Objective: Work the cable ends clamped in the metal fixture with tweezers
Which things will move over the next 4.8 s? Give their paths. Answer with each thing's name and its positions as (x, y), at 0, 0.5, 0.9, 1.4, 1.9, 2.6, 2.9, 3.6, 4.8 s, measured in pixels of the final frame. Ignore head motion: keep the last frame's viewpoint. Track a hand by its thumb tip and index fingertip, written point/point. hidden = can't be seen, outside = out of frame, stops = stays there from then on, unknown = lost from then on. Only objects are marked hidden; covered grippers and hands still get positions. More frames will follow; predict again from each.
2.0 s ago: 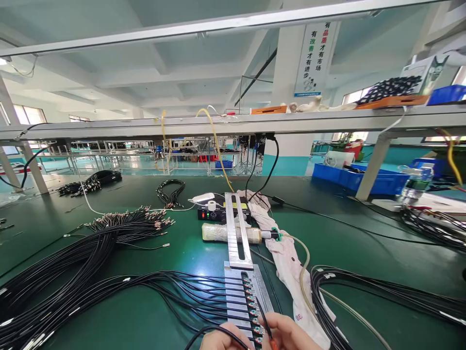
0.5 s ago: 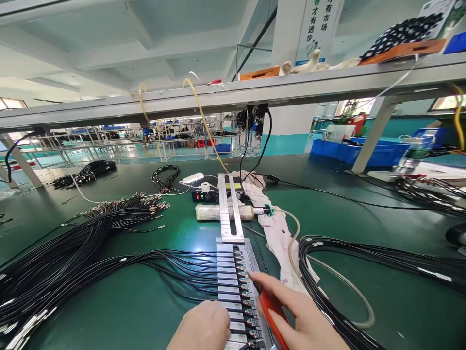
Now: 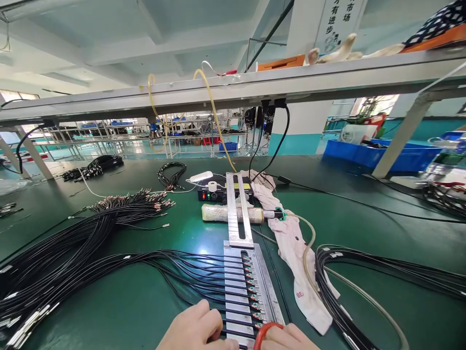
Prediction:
red-handled tweezers: (286, 322) (285, 317) (285, 313) (287, 315) (286, 321) (287, 338) (288, 348) (290, 329) hidden
black cables with metal connectors: (232, 342) (227, 345) (238, 349) outside outside outside outside outside outside
left hand: (228, 337)/(214, 338) outside (212, 341)/outside outside (242, 342)/outside outside outside outside outside

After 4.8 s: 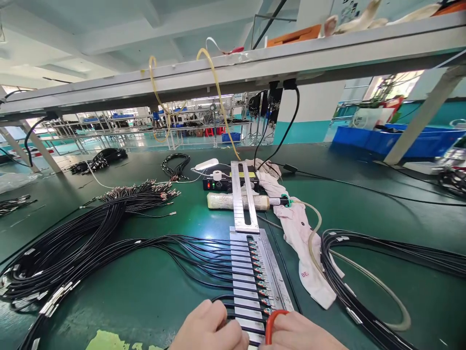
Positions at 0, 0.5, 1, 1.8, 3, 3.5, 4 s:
black cables with metal connectors: (248, 340) (246, 338) (252, 346) outside outside outside outside
left hand: (246, 334)/(235, 340) (243, 331)/(234, 336) (245, 335)/(233, 348) (245, 337)/(242, 349) outside/(244, 346) outside/(238, 345) outside

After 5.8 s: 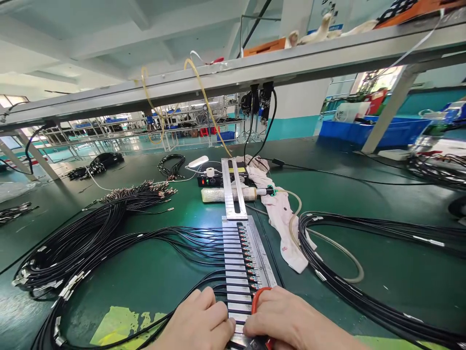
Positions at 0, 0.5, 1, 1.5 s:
red-handled tweezers: (258, 297) (288, 290) stops
black cables with metal connectors: (236, 343) (256, 335) (256, 341) (253, 343)
left hand: (237, 328)/(232, 322) (250, 322)/(238, 331) (243, 323)/(232, 334) (239, 335)/(226, 336)
right hand: (278, 339)/(247, 347) (286, 283)/(264, 267) (274, 286)/(263, 259) (288, 286)/(262, 267)

